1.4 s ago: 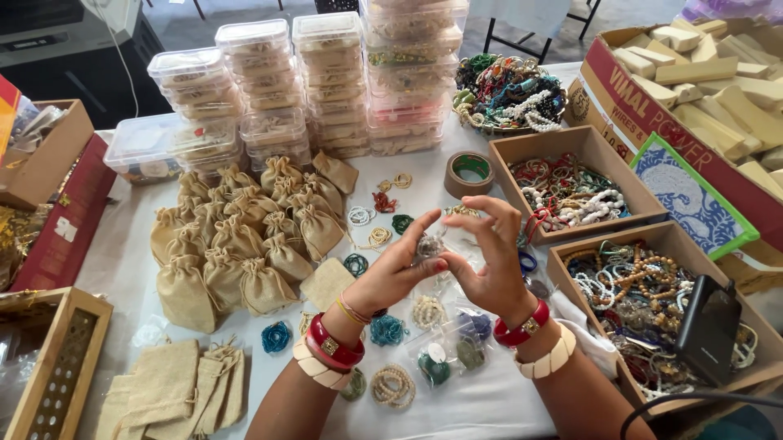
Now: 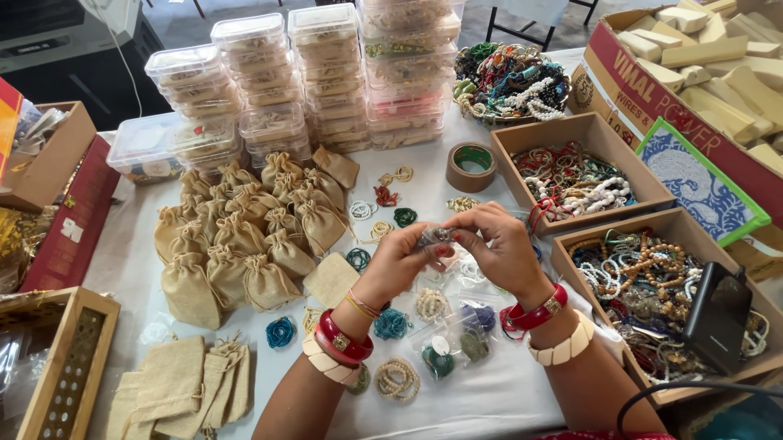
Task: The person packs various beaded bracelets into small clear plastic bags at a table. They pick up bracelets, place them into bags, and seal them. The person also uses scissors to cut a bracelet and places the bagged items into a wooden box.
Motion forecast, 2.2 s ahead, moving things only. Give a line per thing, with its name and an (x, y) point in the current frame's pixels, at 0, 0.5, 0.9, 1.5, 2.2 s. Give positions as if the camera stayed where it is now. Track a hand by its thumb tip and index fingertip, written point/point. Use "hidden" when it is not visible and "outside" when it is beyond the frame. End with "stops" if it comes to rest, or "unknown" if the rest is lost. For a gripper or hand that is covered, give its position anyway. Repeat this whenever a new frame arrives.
small clear plastic bag with beaded bracelet: (436, 238) (441, 242) (436, 234) (426, 246) (426, 252)
left hand: (442, 246)/(450, 235) (440, 241)/(455, 233) (436, 239)/(452, 216) (434, 238)/(452, 224) (435, 240)/(444, 213)
right hand: (456, 235)/(449, 223) (456, 238)/(447, 229) (447, 228)/(454, 217) (439, 260)/(435, 244) (435, 259)/(436, 246)

